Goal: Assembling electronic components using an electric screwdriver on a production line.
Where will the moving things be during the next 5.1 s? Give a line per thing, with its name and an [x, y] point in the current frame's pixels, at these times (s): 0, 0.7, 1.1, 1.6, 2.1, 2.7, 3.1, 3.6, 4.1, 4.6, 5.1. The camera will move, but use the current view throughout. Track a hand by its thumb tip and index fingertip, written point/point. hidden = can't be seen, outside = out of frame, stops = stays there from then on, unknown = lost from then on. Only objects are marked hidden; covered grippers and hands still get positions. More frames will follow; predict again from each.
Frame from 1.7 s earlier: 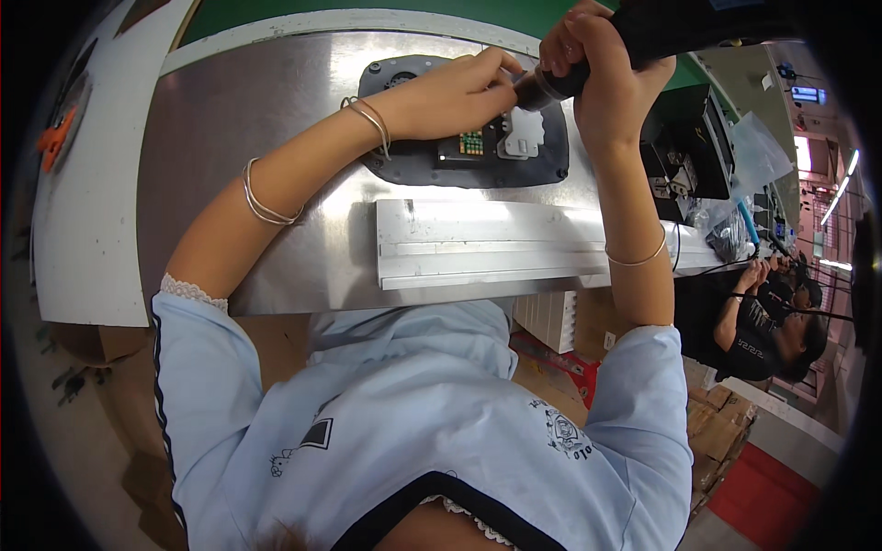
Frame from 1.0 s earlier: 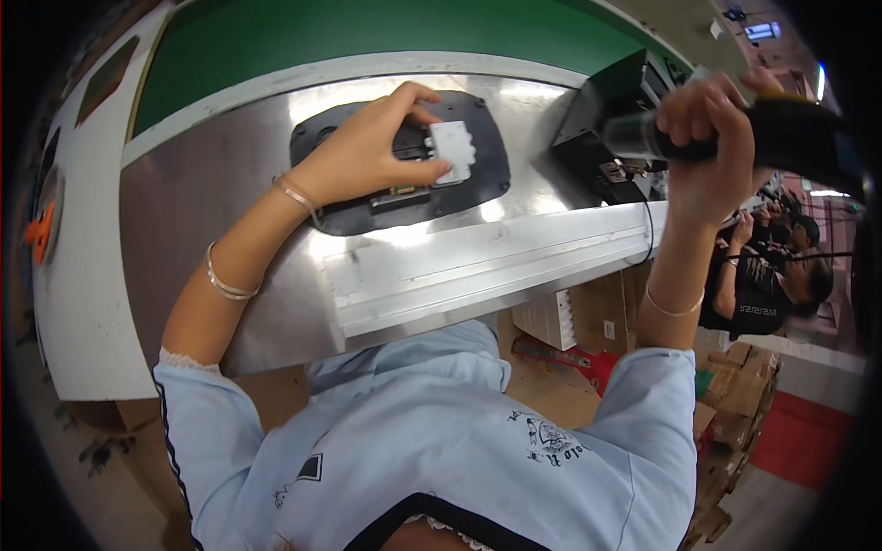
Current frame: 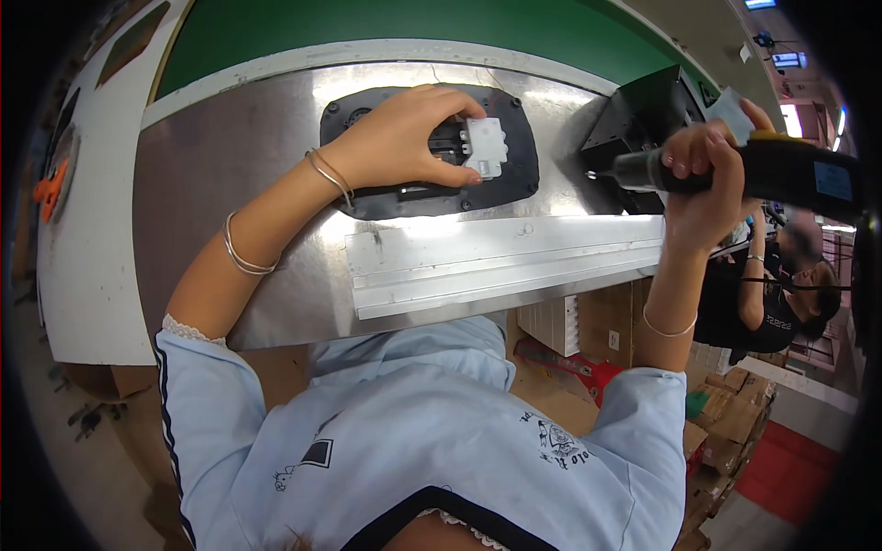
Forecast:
black electric screwdriver: [744, 167] [627, 68] [616, 65] [596, 40] [713, 225] [696, 235] [702, 248] [629, 228] [588, 212] [643, 208] [704, 206]
black panel with white module: [429, 152] [442, 153] [442, 150] [441, 145] [476, 66] [585, 38] stops
right hand: [713, 132]/[735, 95] [565, 56]/[584, 11] [547, 55]/[567, 15] [508, 40]/[531, 6] [655, 203]/[683, 157] [648, 209]/[675, 176] [663, 220]/[697, 196] [669, 203]/[690, 187] [667, 177]/[684, 161] [674, 144]/[674, 145] [670, 164]/[686, 159]

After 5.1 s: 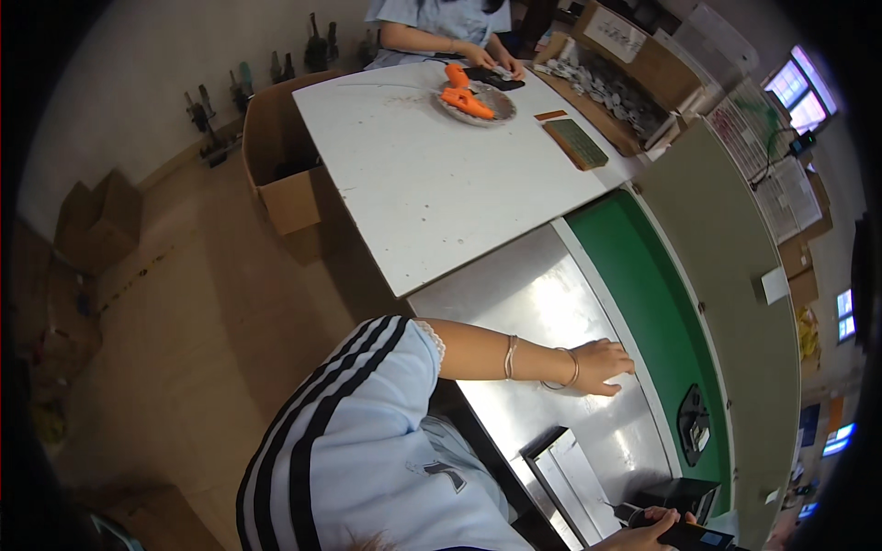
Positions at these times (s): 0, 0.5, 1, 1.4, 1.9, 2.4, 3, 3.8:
black electric screwdriver: [682, 534] [672, 544] [666, 542] [662, 541] [655, 533] [656, 530] outside [718, 533]
black panel with white module: [493, 79] [493, 79] [493, 79] [493, 79] [481, 216] [477, 233] [563, 372] [556, 422]
left hand: [613, 389]/[626, 373] [605, 385]/[616, 370] [608, 377]/[620, 362] [613, 262]/[626, 239] [546, 261]/[552, 241] [535, 289]/[559, 269] [617, 454]/[638, 437] [611, 485]/[636, 469]
right hand: [685, 508]/[691, 513] [676, 516]/[686, 522] [667, 515]/[679, 522] [657, 509]/[671, 515] [653, 507]/[669, 510] [654, 507]/[672, 508] [709, 541]/[721, 539] [717, 514]/[733, 503]

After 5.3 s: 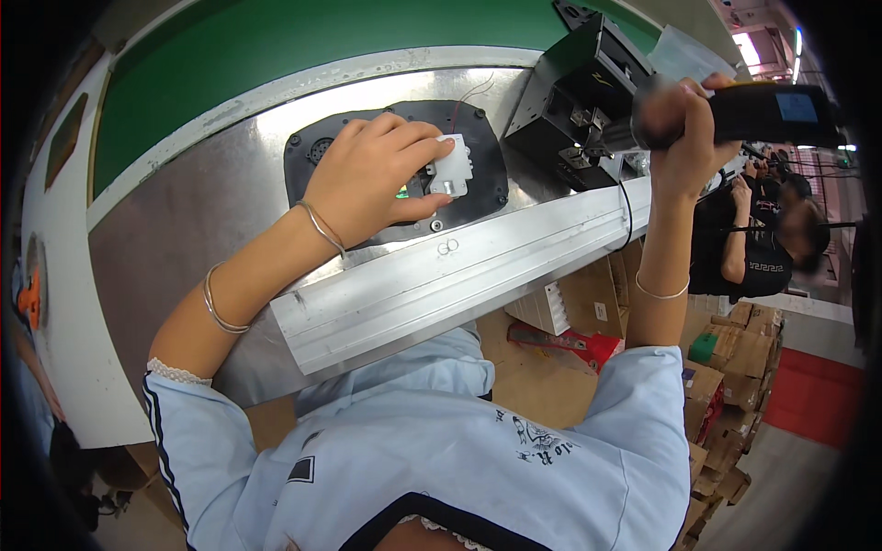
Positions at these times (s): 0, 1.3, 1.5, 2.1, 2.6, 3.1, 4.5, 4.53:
black electric screwdriver: [730, 116] [635, 66] [648, 71] [638, 78] [635, 80] [629, 79] [681, 97] [663, 81]
black panel with white module: [397, 174] [406, 170] [397, 169] [381, 177] [381, 176] [377, 178] [374, 189] [372, 189]
left hand: [440, 198]/[444, 148] [432, 208]/[443, 156] [439, 205]/[446, 153] [439, 207]/[444, 154] [441, 205]/[444, 154] [439, 206]/[442, 155] [439, 203]/[426, 114] [440, 203]/[425, 113]
right hand: [683, 89]/[700, 72] [514, 80]/[547, 50] [533, 71]/[564, 43] [544, 72]/[574, 52] [553, 73]/[580, 50] [538, 76]/[569, 56] [614, 75]/[628, 8] [583, 62]/outside

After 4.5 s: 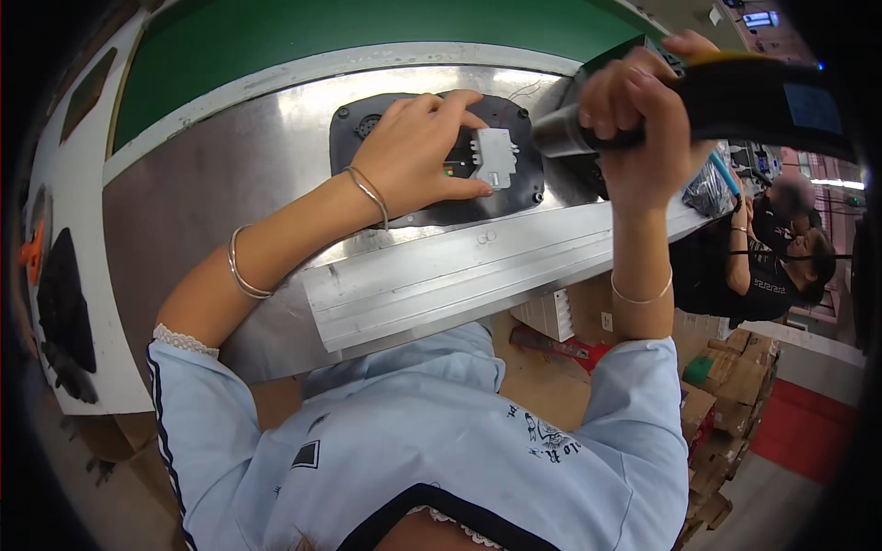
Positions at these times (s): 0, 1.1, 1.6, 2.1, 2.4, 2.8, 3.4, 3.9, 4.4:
black electric screwdriver: [703, 106] [602, 36] [770, 167] [741, 154] [695, 112] [629, 73] [696, 139] [686, 233] [680, 219]
black panel with white module: [437, 158] [423, 158] [437, 165] [431, 159] [429, 158] [423, 159] [455, 137] [564, 3] [613, 25]
left hand: [480, 186]/[477, 101] [485, 186]/[471, 99] [477, 185]/[469, 99] [476, 184]/[467, 103] [478, 186]/[470, 106] [485, 189]/[476, 108] [456, 165]/[462, 89] [535, 47]/[545, 7] [301, 160]/[306, 109]
right hand: [645, 81]/[665, 33] [514, 29]/[541, 0] [735, 129]/[755, 114] [706, 123]/[721, 104] [634, 91]/[651, 29] [546, 67]/[569, 29] [590, 123]/[626, 97] [627, 221]/[654, 185] [616, 210]/[643, 183]

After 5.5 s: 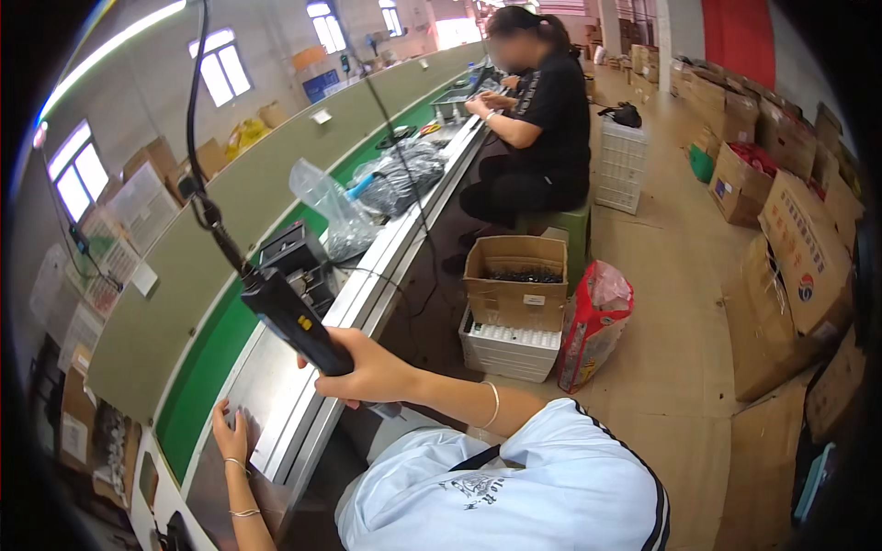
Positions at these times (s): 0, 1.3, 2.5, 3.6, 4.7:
black electric screwdriver: [309, 335] [319, 351] [310, 312] [286, 329] [274, 325]
left hand: [237, 413]/[226, 401] [230, 404]/[221, 392] [250, 407]/[238, 397] [250, 409]/[239, 399] outside
right hand: [325, 387]/[308, 365] [330, 402]/[331, 384] [300, 343]/[299, 318] [272, 337]/[277, 314] [268, 348]/[265, 325]

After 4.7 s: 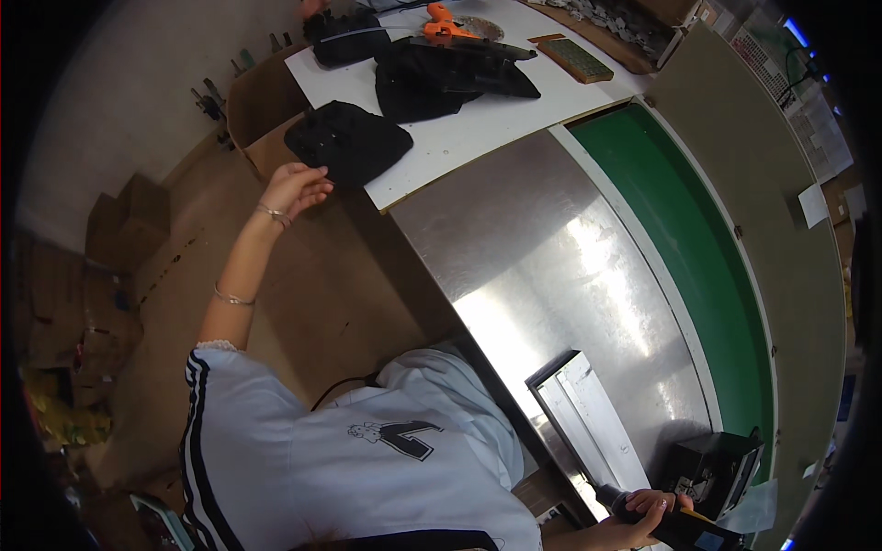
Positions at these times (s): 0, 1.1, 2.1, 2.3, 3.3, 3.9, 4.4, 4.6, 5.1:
black electric screwdriver: [673, 525] [657, 521] hidden hidden [634, 517] [602, 506] [619, 507] [620, 510] [630, 514]
bare black plastic panel: [349, 143] [412, 165] stops
left hand: [322, 167]/[314, 171] [466, 145]/[463, 135] [631, 351]/[648, 335] [633, 353]/[649, 338] [609, 326]/[626, 319] [610, 303]/[626, 294] stops
right hand: [668, 496]/[688, 497] [665, 498]/[685, 500] [694, 492]/[696, 497] [701, 472]/[705, 480] [666, 506]/[673, 512] [638, 524]/[628, 522] [652, 519]/[667, 524] [652, 520]/[667, 524] [659, 512]/[667, 519]

